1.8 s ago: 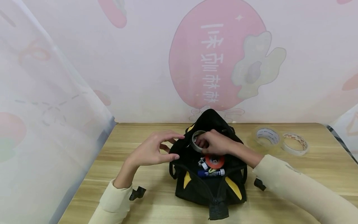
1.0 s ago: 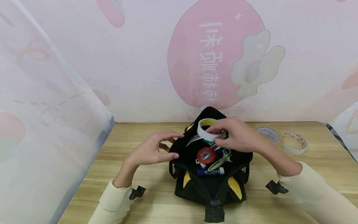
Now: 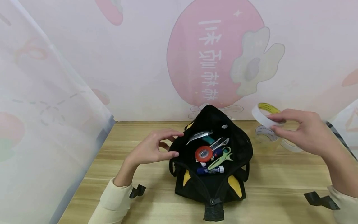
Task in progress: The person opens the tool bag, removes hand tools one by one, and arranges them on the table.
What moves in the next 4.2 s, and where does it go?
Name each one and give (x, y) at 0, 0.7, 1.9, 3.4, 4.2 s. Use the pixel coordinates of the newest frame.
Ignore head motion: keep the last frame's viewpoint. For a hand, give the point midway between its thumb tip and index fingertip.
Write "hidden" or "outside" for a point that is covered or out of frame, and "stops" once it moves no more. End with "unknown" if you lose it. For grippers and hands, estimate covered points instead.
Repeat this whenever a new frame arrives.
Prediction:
white tape roll with yellow core: hidden (301, 131) (320, 139) (316, 136) hidden

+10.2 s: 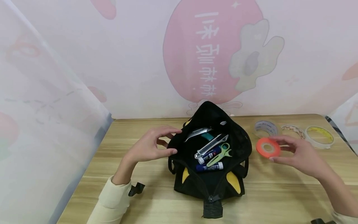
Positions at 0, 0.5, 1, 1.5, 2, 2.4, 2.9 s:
red tape roll: (268, 147) (266, 152) (266, 155) (264, 160) stops
right hand: (262, 148) (259, 153) (258, 156) (257, 159) (258, 154) (257, 138) unknown

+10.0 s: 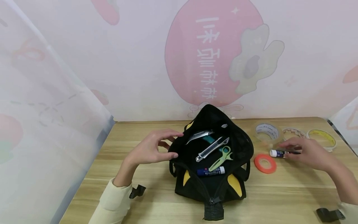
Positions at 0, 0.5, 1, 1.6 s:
right hand: (272, 151) (272, 147) (263, 137) unknown

